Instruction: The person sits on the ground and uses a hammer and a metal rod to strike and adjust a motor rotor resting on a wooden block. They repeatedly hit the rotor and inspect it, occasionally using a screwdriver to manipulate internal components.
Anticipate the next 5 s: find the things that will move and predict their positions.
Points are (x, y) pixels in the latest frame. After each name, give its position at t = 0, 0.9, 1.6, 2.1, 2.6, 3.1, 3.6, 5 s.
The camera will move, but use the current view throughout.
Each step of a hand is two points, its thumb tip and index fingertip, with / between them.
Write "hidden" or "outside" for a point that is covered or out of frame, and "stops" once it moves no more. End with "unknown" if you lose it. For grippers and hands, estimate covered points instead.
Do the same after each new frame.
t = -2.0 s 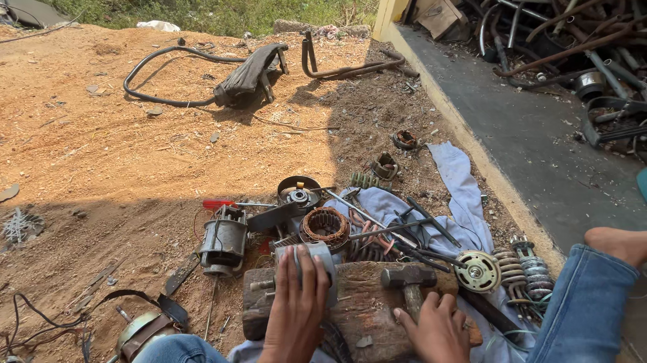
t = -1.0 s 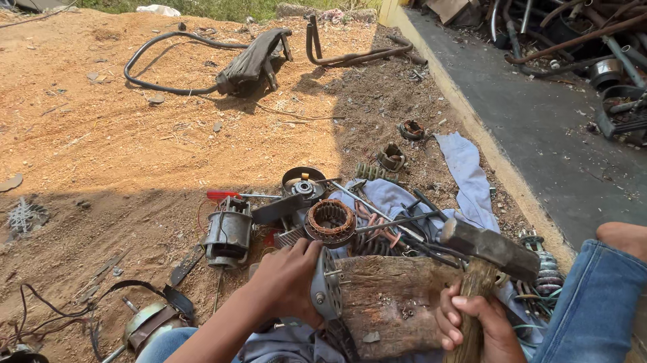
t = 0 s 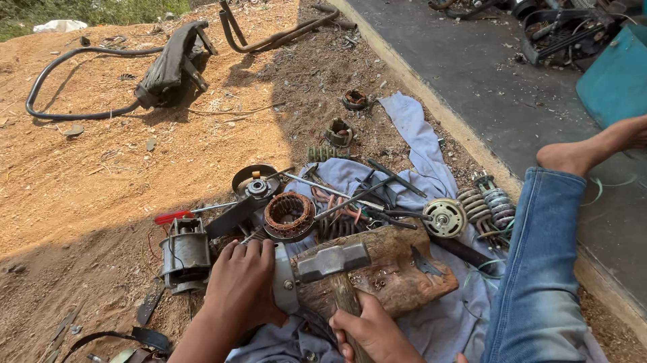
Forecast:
grey cylindrical motor with shaft: (271, 279) (260, 279) (270, 271) (257, 274) (248, 280) (264, 271) (268, 280) (277, 271)
hammer with wooden handle: (341, 282) (316, 269) (371, 275) stops
long thin metal bolt: hidden hidden hidden hidden (130, 337) (158, 311) stops
left hand: (282, 327)/(268, 251) (278, 326)/(258, 258) (280, 316)/(262, 224) (225, 283)/(219, 282) (120, 349)/(104, 319) (252, 295)/(222, 248) (255, 262)/(239, 262) (282, 315)/(263, 240)
right hand: (334, 317)/(339, 314) (327, 289)/(331, 296) (308, 301)/(314, 233) (275, 310)/(252, 237) (270, 315)/(242, 238) (278, 306)/(270, 250) (282, 300)/(285, 245) (350, 299)/(382, 268)

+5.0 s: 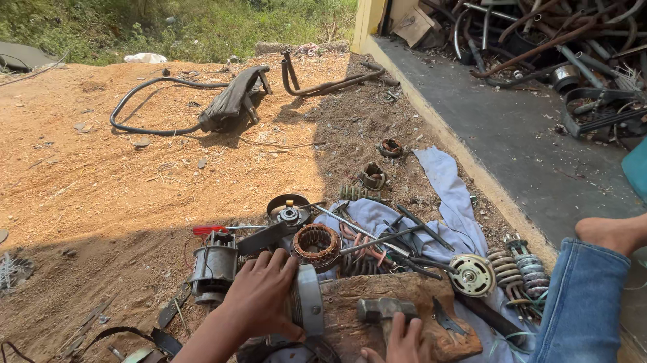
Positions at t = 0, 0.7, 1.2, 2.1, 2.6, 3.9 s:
grey cylindrical motor with shaft: (298, 300) (304, 304) (303, 308) (304, 312) (290, 311) (304, 300)
hammer with wooden handle: (390, 325) (445, 280) (442, 282) (406, 324) (411, 327) (411, 327)
left hand: (296, 346)/(289, 267) (308, 347)/(293, 275) (306, 357)/(293, 280) (299, 362)/(289, 284) (301, 314)/(285, 257) (260, 301)/(266, 288)
right hand: (363, 347)/(401, 321) (419, 301)/(422, 303) (408, 302)/(417, 303) outside/(391, 308) (303, 347)/(307, 267) (323, 335)/(299, 263)

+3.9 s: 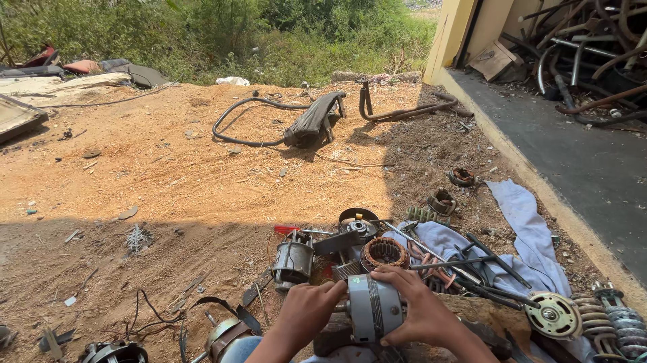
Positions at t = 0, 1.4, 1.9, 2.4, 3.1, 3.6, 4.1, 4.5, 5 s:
grey cylindrical motor with shaft: (372, 308) hidden (367, 312) (372, 311) (367, 315) (366, 322) (372, 311) (371, 313) (392, 313)
hammer with wooden handle: (489, 348) (489, 348) (489, 348) (483, 351) (456, 327) (434, 335) (473, 362) (481, 356) (481, 356)
left hand: (331, 301)/(337, 290) (327, 277)/(335, 260) (357, 294)/(337, 300) (382, 361)/(353, 287) (362, 357)/(356, 292) outside/(360, 288) outside/(362, 282) outside/(369, 278) (378, 347)/(382, 280)
right hand: (388, 344)/(370, 272) (365, 254)/(365, 245) (411, 306)/(432, 304) outside/(488, 359) outside outside outside/(471, 344) outside/(397, 274) (389, 360)/(408, 263)

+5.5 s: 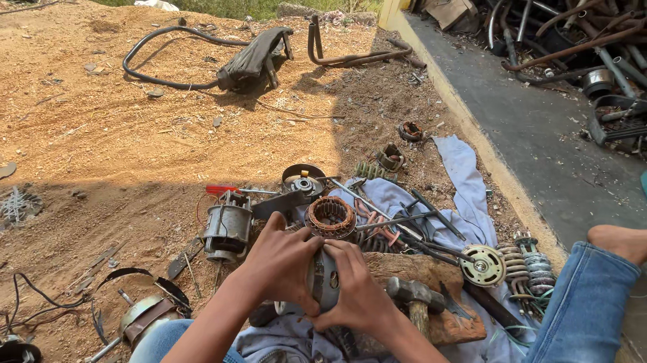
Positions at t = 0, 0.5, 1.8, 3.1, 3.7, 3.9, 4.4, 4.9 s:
grey cylindrical motor with shaft: (321, 278) (307, 274) (343, 274) (355, 276) (354, 280) (356, 280) (344, 280) (335, 275)
hammer with wooden handle: (418, 310) (418, 310) (418, 310) (452, 307) (439, 292) (541, 283) (412, 293) (446, 311)
left hand: (305, 316)/(311, 246) (309, 300)/(303, 238) (323, 243)/(315, 243) (346, 322)/(349, 247) (345, 324)/(344, 253) (347, 327)/(347, 256) (339, 329)/(341, 252) (314, 262)/(314, 248)
right hand: (314, 320)/(326, 242) (317, 323)/(321, 238) (352, 313)/(338, 235) (449, 321)/(446, 326) (431, 330)/(448, 310) (511, 308)/(552, 302) (396, 327)/(418, 296) (343, 316)/(342, 231)

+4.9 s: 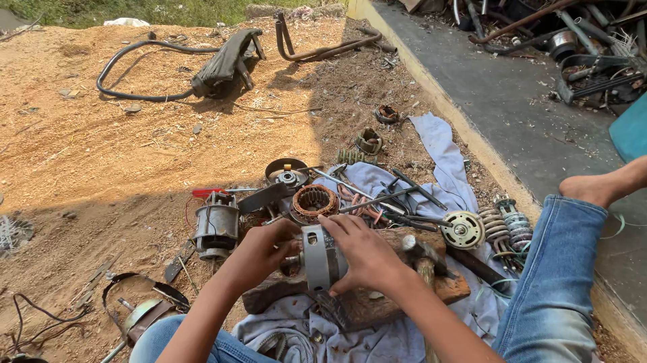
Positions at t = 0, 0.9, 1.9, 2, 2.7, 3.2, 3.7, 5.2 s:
grey cylindrical motor with shaft: (323, 257) (331, 258) (345, 270) (350, 274) (328, 272) (359, 270) (365, 275) (365, 264)
left hand: (301, 247)/(300, 234) (302, 276)/(300, 256) (327, 275)/(320, 263) (347, 273)/(342, 258) (322, 269)/(316, 234) (382, 298)/(346, 241) (384, 304)/(343, 241) (383, 297)/(343, 230)
right hand: (336, 294)/(325, 214) (334, 298)/(337, 226) (340, 315)/(367, 247) (337, 318)/(373, 244) (323, 269)/(330, 244) (364, 276)/(371, 255) (382, 288)/(371, 269) (386, 228)/(364, 256)

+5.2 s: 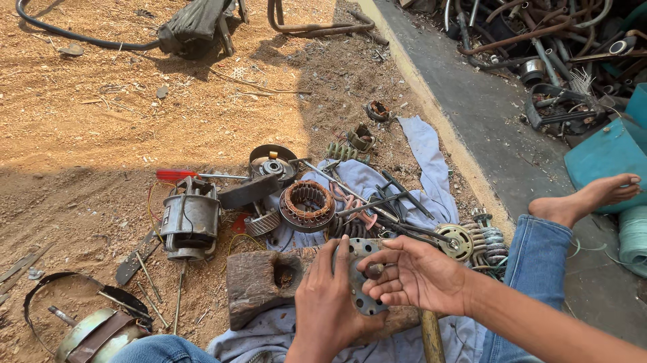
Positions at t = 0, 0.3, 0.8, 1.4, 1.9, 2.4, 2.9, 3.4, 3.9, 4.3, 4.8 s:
grey cylindrical motor with shaft: (364, 276) (354, 275) (363, 267) (358, 267) (360, 272) (363, 265) (363, 269) (360, 268) (359, 273) (372, 270) (376, 270)
small dark ring washer: (372, 270) (360, 263) (366, 261) (367, 257) (363, 261) (565, 171) hidden hidden hidden hidden hidden
left hand: (379, 312)/(342, 238) (384, 308)/(332, 237) (350, 273)/(336, 239) (376, 292)/(337, 235) (377, 295)/(342, 238) (376, 296)/(333, 235) (349, 319)/(333, 249) (314, 268)/(301, 229) (351, 334)/(331, 239) (300, 287)/(316, 238) (286, 242)/(278, 225)
right hand: (388, 239)/(361, 266) (408, 254)/(361, 259) (413, 271)/(370, 257) (395, 250)/(375, 249) (383, 260)/(372, 252) (579, 160)/(566, 140) (348, 295)/(397, 214) (382, 272)/(390, 240) (349, 317)/(382, 247) (337, 287)/(324, 251) (387, 302)/(366, 242)

